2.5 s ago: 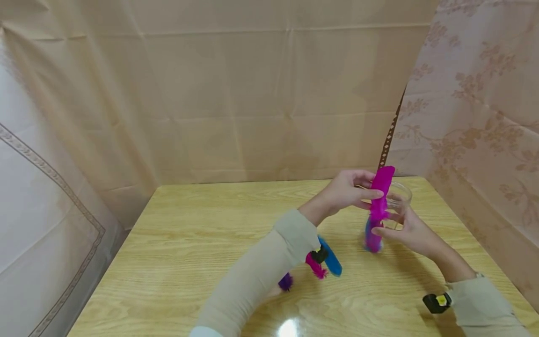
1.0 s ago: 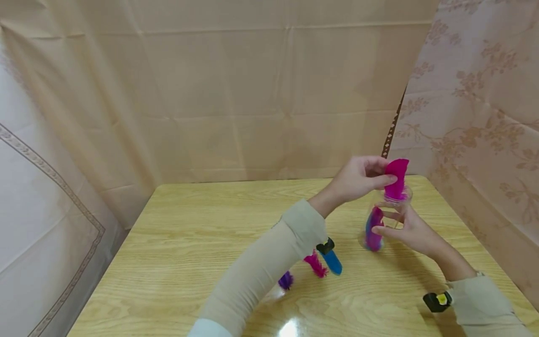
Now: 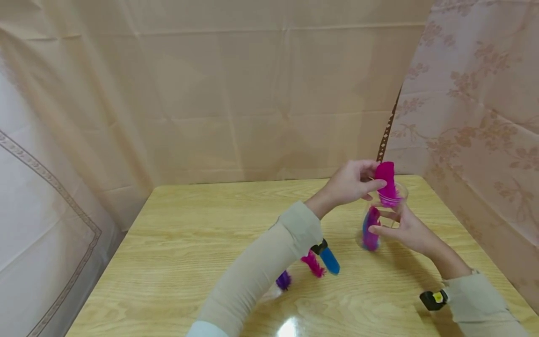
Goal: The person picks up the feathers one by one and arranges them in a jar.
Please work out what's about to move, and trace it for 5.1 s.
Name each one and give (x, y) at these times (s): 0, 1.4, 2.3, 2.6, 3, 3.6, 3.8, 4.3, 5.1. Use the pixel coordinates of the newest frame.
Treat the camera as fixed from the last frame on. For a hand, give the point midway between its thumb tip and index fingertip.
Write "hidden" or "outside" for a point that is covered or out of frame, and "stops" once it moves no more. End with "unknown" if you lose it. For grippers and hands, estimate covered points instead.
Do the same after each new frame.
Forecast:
magenta feather: (387, 183) (369, 228) stops
left hand: (389, 180) (390, 181) (299, 192) (278, 221) (260, 241) (257, 250) (257, 251) (257, 257) (258, 259)

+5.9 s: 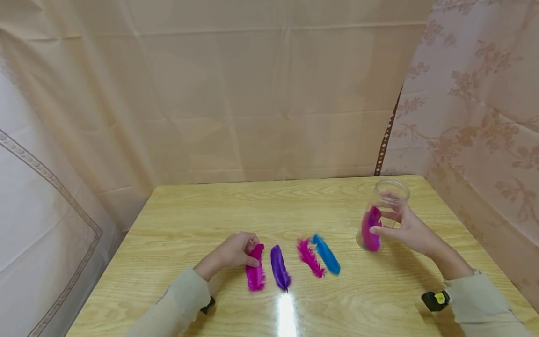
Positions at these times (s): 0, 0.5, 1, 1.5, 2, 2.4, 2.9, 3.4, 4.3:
magenta feather: (254, 268) (255, 259) (257, 253) (264, 253) (269, 247) (282, 240) (288, 236) (291, 230) (302, 220)
left hand: (259, 258) (262, 246) (266, 241) (273, 239) (278, 232) (290, 224) (296, 219) (296, 213) (308, 201)

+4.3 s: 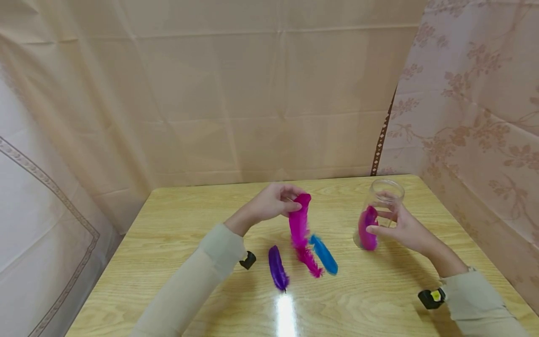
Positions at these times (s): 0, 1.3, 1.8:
magenta feather: (299, 220) (343, 208) (356, 205)
left hand: (305, 202) (352, 187) (366, 186)

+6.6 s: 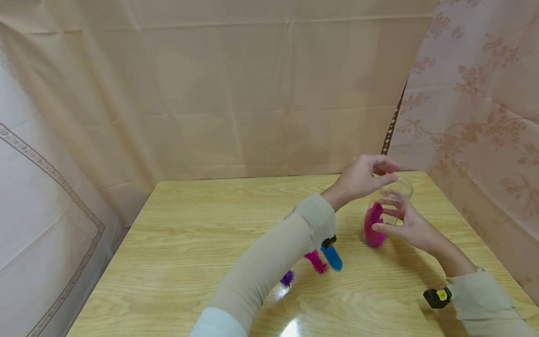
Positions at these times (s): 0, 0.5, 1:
left hand: (400, 175) (388, 180) (345, 175)

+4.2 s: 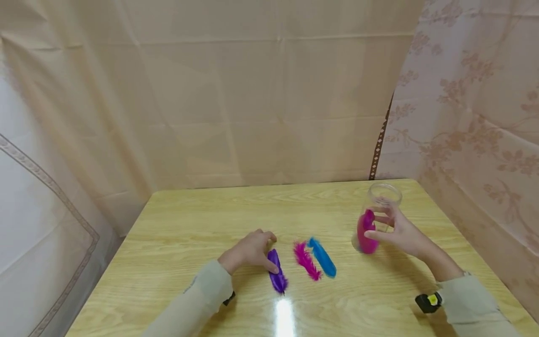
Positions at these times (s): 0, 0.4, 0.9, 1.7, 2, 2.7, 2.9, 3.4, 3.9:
purple feather: (276, 271) (274, 269) (273, 267) (274, 265) (273, 261) (273, 250) (272, 248) (274, 234) (276, 215)
left hand: (279, 255) (277, 255) (278, 256) (280, 256) (280, 251) (278, 237) (278, 235) (278, 221) (281, 202)

